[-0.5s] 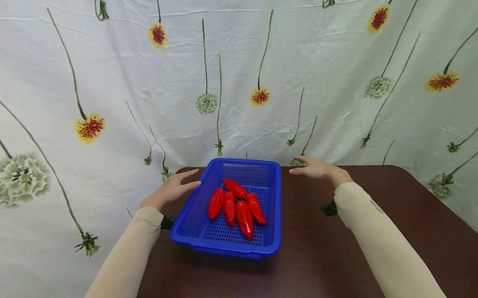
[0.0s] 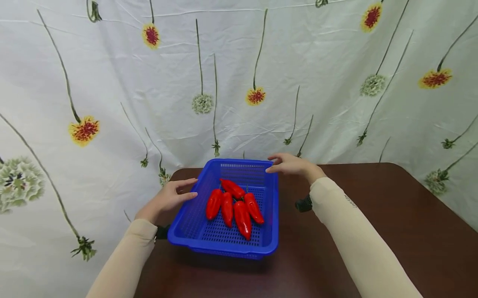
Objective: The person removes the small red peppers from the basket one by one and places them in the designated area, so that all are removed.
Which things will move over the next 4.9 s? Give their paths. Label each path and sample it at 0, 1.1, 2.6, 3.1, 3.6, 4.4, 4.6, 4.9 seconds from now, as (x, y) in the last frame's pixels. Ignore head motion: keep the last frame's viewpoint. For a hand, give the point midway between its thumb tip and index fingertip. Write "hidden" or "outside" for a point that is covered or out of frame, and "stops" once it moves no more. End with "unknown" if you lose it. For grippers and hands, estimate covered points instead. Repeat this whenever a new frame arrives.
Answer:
small red pepper: (253, 208) (253, 208) (252, 206) (248, 203) (241, 190) (276, 178) (286, 181) (298, 187)
right hand: (256, 165) (235, 182) (237, 197) (231, 189) (226, 176) (262, 163) (273, 166) (285, 173)

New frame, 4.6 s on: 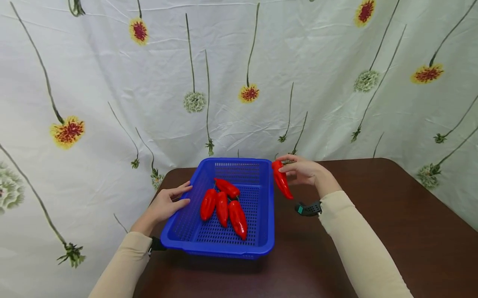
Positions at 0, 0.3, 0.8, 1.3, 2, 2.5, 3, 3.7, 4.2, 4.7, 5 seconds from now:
small red pepper: (282, 180) (294, 186) (303, 200) stops
right hand: (268, 165) (281, 172) (290, 187) (289, 190) (288, 191) (288, 189) (286, 168) (237, 172) (222, 188) (220, 195) (222, 198)

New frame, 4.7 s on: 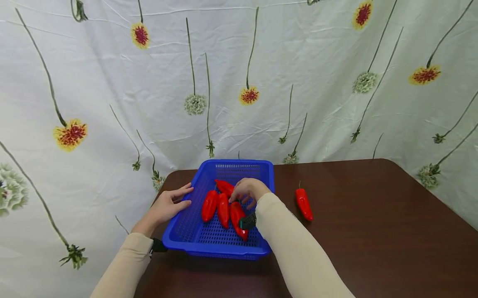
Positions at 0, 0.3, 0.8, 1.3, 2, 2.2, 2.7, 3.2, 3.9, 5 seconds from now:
small red pepper: (238, 220) (238, 220) (238, 220) (237, 220) (237, 215) (235, 209) (232, 194) (237, 181) (271, 175) (316, 194)
right hand: (221, 196) (223, 199) (225, 207) (223, 208) (222, 201) (221, 197) (220, 180) (226, 168) (260, 161) (306, 182)

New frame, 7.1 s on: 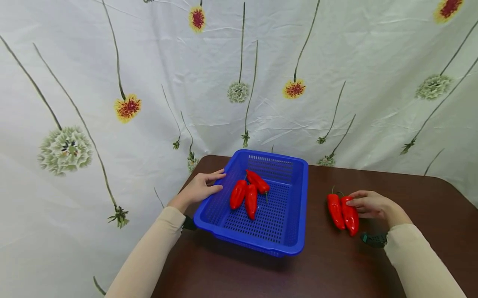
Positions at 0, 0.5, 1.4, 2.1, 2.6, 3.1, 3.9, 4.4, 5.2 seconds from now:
small red pepper: (252, 201) (252, 201) (252, 201) (252, 201) (252, 201) (252, 201) (250, 204) (256, 201) (260, 176)
right hand: (336, 200) (338, 188) (277, 154) (251, 169) (243, 180) (242, 185) (238, 191) (242, 189) (247, 163)

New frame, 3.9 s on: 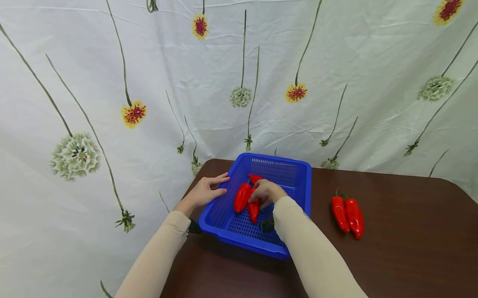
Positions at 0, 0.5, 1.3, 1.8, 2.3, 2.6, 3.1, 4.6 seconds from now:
small red pepper: (254, 207) (259, 204) (264, 178) (298, 175) (339, 185) (359, 196) (374, 214) (370, 218)
right hand: (242, 194) (246, 192) (250, 166) (283, 162) (325, 171) (346, 182) (358, 201) (337, 175)

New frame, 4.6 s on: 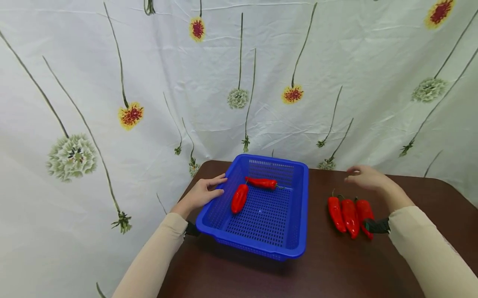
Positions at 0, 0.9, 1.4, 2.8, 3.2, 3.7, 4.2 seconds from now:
right hand: (333, 176) (256, 166) (241, 177) (231, 191) (228, 192) (227, 191) (233, 180)

